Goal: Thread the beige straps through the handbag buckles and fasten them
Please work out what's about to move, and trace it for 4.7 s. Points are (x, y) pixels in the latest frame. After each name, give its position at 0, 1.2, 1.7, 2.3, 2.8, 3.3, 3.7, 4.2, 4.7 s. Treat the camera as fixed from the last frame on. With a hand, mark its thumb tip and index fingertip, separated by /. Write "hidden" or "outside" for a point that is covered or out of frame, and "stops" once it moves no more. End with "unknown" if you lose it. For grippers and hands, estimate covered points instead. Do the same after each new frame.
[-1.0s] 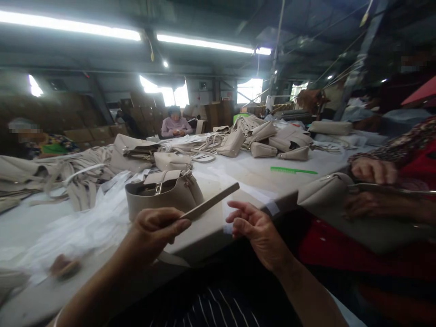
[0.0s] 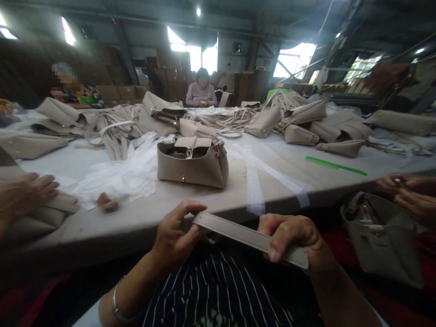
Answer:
beige leather strap: (232, 231) (216, 220) (211, 225) (215, 238) (178, 192) (181, 170) (187, 142) (189, 147) (190, 147)
left hand: (201, 220)/(205, 210) (208, 221)/(207, 239) (194, 239)/(193, 243) (190, 235)/(194, 231) (145, 187)/(140, 185) (218, 144)/(209, 154) (222, 126)/(209, 128) (223, 132)/(212, 130) (224, 136)/(215, 132)
right hand: (278, 263)/(276, 265) (229, 203)/(224, 204) (237, 205)/(236, 200) (262, 246)/(262, 261) (235, 188)/(230, 194) (238, 153)/(236, 152) (220, 147)/(225, 140) (220, 148)/(224, 141) (220, 149)/(222, 143)

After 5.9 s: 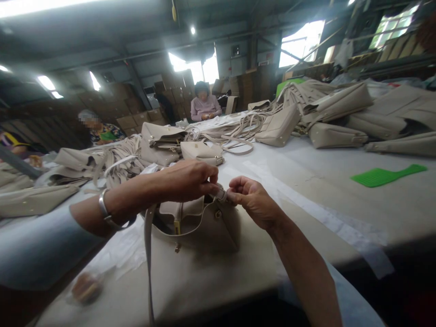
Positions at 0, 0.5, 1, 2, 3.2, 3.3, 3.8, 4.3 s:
beige leather strap: (148, 247) (149, 261) (151, 263) (163, 269) (153, 280) (155, 280) (157, 279) (160, 278)
beige handbag with gold clasp: (196, 227) (200, 228) (198, 229) (199, 229) (195, 241) (194, 240) (191, 241) (191, 239)
left hand: (218, 190)/(212, 187) (221, 205)/(224, 194) (216, 207)/(221, 198) (208, 220)/(206, 209) (207, 220)/(198, 214) (207, 219)/(199, 212) (196, 217)/(198, 206) (207, 217)/(198, 204)
right hand: (226, 194)/(230, 187) (225, 198)/(228, 184) (226, 198)/(221, 188) (260, 226)/(251, 214) (212, 226)/(212, 226) (216, 226)/(216, 227) (205, 220)/(209, 225) (206, 219)/(211, 222)

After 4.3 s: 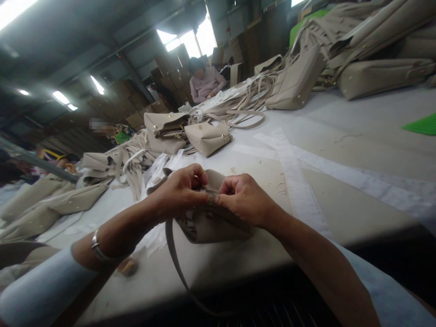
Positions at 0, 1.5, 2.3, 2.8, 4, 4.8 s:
beige leather strap: (174, 259) (180, 260) (177, 257) (165, 258) (149, 261) (181, 174)
beige handbag with gold clasp: (208, 220) (208, 219) (209, 218) (196, 223) (199, 211) (193, 194)
left hand: (215, 197)/(205, 185) (212, 196)/(204, 185) (205, 185)/(203, 180) (186, 196)/(186, 191) (177, 179)/(180, 168) (181, 192)/(176, 168)
right hand: (215, 199)/(222, 202) (215, 201)/(223, 199) (218, 191)/(228, 194) (199, 204)/(199, 176) (220, 178)/(211, 165) (212, 163)/(198, 156)

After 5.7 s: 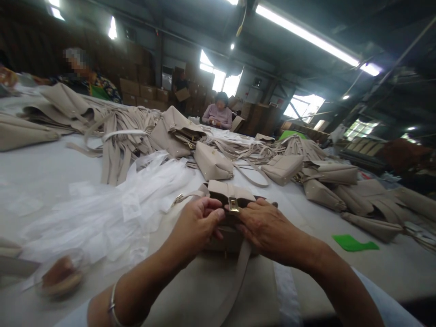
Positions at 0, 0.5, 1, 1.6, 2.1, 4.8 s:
beige leather strap: (241, 268) (242, 271) (231, 248) (203, 236) (170, 235) (179, 191)
left hand: (228, 212)/(223, 209) (231, 210)/(233, 219) (247, 271)/(229, 227) (179, 297)/(168, 301) outside (75, 273)/(73, 275)
right hand: (240, 223)/(231, 216) (244, 228)/(235, 229) (236, 204)/(235, 176) (230, 185)/(231, 170) (227, 180)/(229, 168) unknown

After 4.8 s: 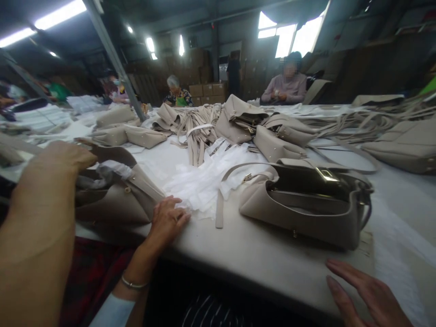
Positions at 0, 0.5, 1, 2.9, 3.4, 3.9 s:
white translucent wrapping strip: hidden hidden hidden hidden (283, 288) (294, 290)

